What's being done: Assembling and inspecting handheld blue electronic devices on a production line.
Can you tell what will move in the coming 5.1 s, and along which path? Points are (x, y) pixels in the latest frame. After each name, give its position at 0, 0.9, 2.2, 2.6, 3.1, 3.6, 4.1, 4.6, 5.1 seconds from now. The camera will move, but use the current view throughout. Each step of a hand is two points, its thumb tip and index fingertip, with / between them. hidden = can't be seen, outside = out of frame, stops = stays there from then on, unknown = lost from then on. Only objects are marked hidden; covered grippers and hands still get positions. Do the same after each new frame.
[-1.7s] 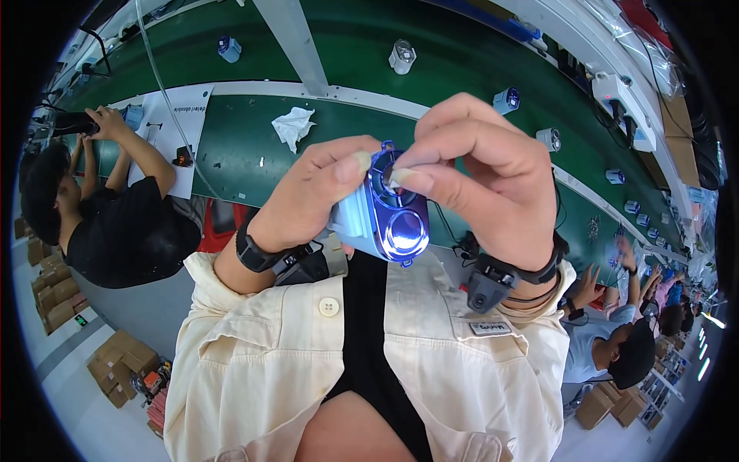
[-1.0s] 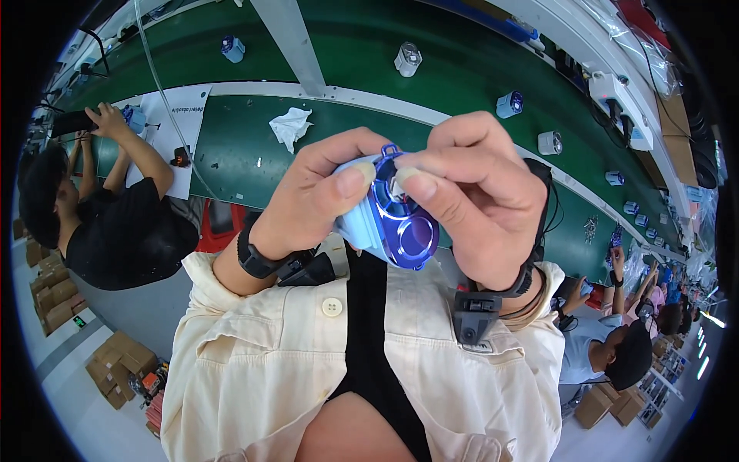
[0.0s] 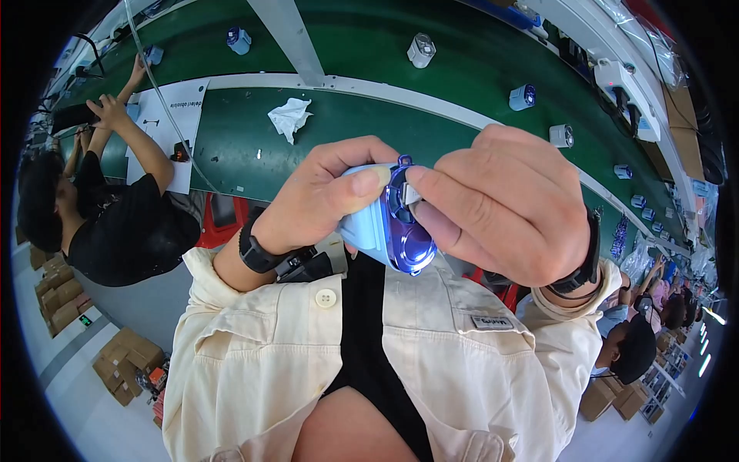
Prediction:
light blue handheld fan with metallic blue top: (388, 215) (398, 206) (395, 187) (380, 168) (376, 169) (399, 204) (386, 207) (379, 186) (395, 75)
left hand: (375, 170)/(394, 187) (381, 158)/(400, 169) (375, 152)/(400, 149) (358, 131)/(388, 143) (360, 145)/(391, 133) (370, 176)/(393, 145) (342, 194)/(378, 143) (343, 177)/(372, 136) (328, 138)/(319, 117)
right hand: (437, 198)/(429, 172) (446, 191)/(435, 164) (434, 194)/(430, 164) (418, 155)/(407, 134) (403, 160)/(370, 119) (407, 186)/(363, 154) (402, 186)/(349, 148) (390, 189)/(349, 127) (393, 93)/(403, 64)

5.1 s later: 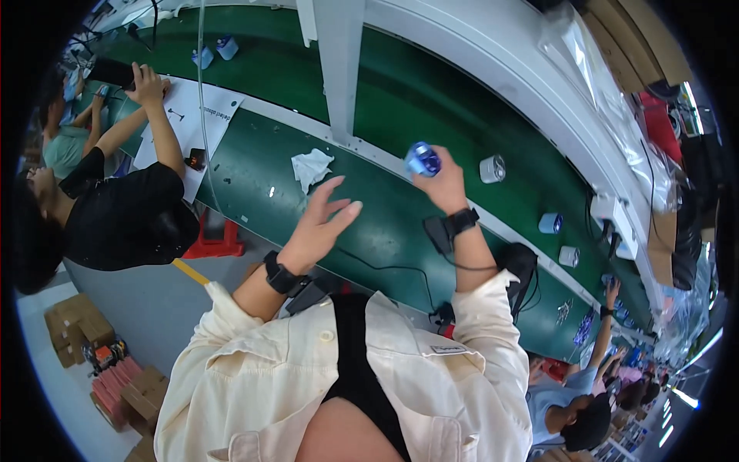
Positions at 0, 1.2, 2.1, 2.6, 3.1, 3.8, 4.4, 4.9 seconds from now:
light blue handheld fan with metallic blue top: (423, 159) (470, 157) stops
light blue handheld fan with metallic blue top: hidden (380, 109) (387, 257) (369, 250) (371, 263) (369, 270) (393, 247) (397, 249)
left hand: (352, 208)/(346, 182) (287, 216)/(283, 199) (388, 302)/(396, 226) (380, 269)/(359, 212) (387, 265)/(363, 227) (389, 268)/(355, 240) (412, 287)/(378, 215) (414, 269)/(409, 202)
right hand: (415, 174)/(431, 148) (373, 118)/(390, 83) (442, 279)/(445, 254) (432, 257)/(433, 257) (422, 256)/(429, 248) (425, 280)/(439, 264) (443, 264)/(456, 246) (445, 252)/(447, 238)

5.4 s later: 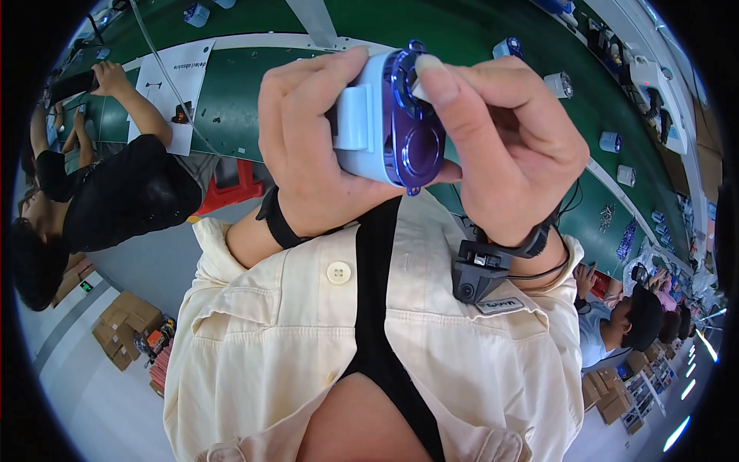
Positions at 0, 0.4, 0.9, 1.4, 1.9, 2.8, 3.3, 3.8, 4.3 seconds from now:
light blue handheld fan with metallic blue top: (389, 119) (390, 103) (391, 125) (398, 150) (411, 152) (413, 158) (408, 161) (379, 130) (443, 49)
left hand: (435, 142)/(371, 52) (434, 105)/(350, 42) (440, 156)/(366, 50) (445, 211)/(399, 77) (453, 207)/(419, 81) (452, 209)/(420, 92) (452, 208)/(422, 108) (420, 169)/(374, 75) (301, 52)/(287, 46)
right hand: (426, 91)/(432, 74) (430, 73)/(436, 46) (447, 118)/(441, 76) (452, 123)/(427, 70) (469, 111)/(423, 69) (477, 117)/(437, 96) (452, 141)/(423, 116) (389, 96)/(376, 83) (454, 28)/(446, 30)

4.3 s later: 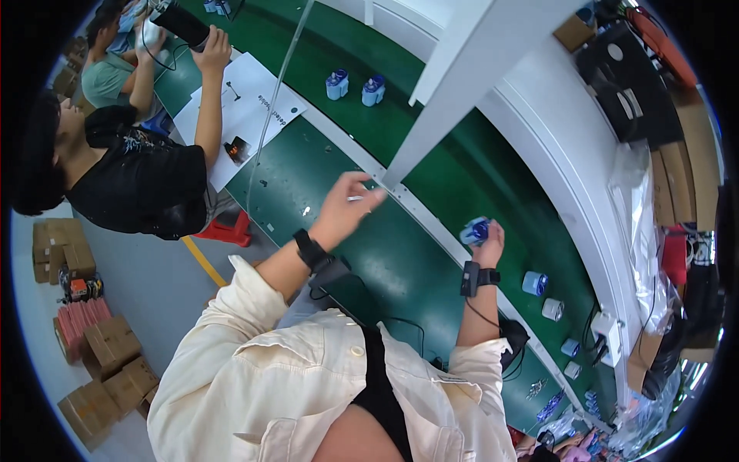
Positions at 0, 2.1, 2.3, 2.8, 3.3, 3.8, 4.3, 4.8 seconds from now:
light blue handheld fan with metallic blue top: (475, 231) (517, 273) stops
light blue handheld fan with metallic blue top: (373, 90) (426, 359) (426, 339) (426, 328) (427, 340) (423, 353) (419, 357) (418, 342)
left hand: (387, 206)/(375, 181) (409, 380)/(443, 330) (413, 360)/(440, 311) (429, 317)/(422, 289) (432, 334)/(424, 300) (420, 337)/(425, 308) (419, 336)/(417, 313) (425, 330)/(415, 297)
right hand: (495, 224)/(488, 221) (443, 345)/(444, 336) (447, 347)/(448, 340) (457, 344)/(458, 341) (471, 338)/(479, 312) (445, 343)/(442, 312) (438, 348)/(430, 320) (448, 333)/(442, 300)

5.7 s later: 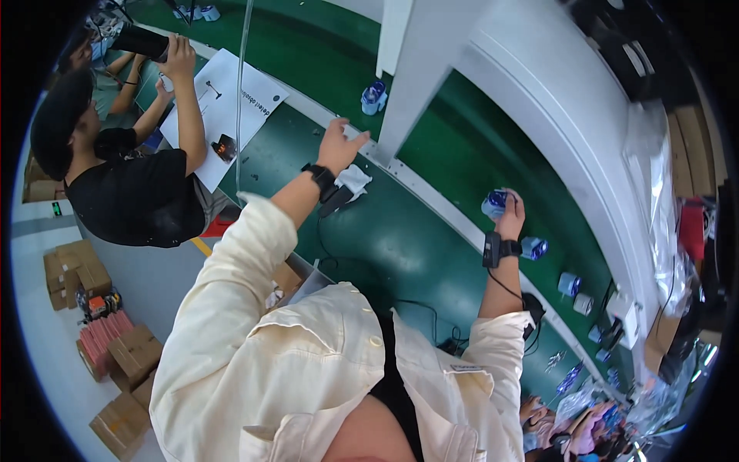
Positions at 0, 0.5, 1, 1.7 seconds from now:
light blue handheld fan with metallic blue top: (373, 98) (363, 95) (411, 218) (453, 396)
left hand: (368, 133)/(346, 121) (379, 113)/(359, 101) (388, 195)/(359, 148) (424, 347)/(430, 271)
right hand: (510, 196)/(506, 190) (519, 210)/(521, 205) (386, 248)/(418, 168) (442, 371)/(487, 293)

